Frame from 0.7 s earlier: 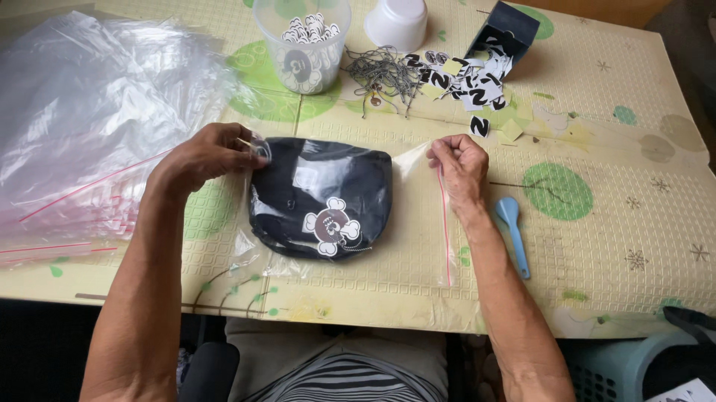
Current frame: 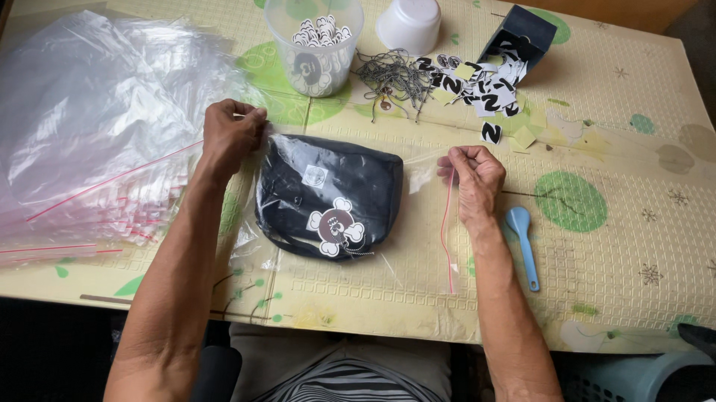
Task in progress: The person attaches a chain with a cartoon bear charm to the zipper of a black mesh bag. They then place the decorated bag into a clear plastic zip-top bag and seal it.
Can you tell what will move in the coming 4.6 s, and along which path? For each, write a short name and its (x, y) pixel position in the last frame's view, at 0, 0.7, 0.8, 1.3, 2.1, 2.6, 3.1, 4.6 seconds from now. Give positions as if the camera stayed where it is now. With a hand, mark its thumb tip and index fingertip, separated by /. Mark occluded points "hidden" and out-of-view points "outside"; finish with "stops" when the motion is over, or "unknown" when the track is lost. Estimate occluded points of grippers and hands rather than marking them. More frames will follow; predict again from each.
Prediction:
left hand: (266, 108)/(260, 115) (254, 158)/(242, 158) (247, 192)/(232, 190) (239, 248)/(229, 237) (442, 148)/(443, 144) (438, 150)/(439, 150) (438, 151)/(439, 152) (450, 143)/(446, 152)

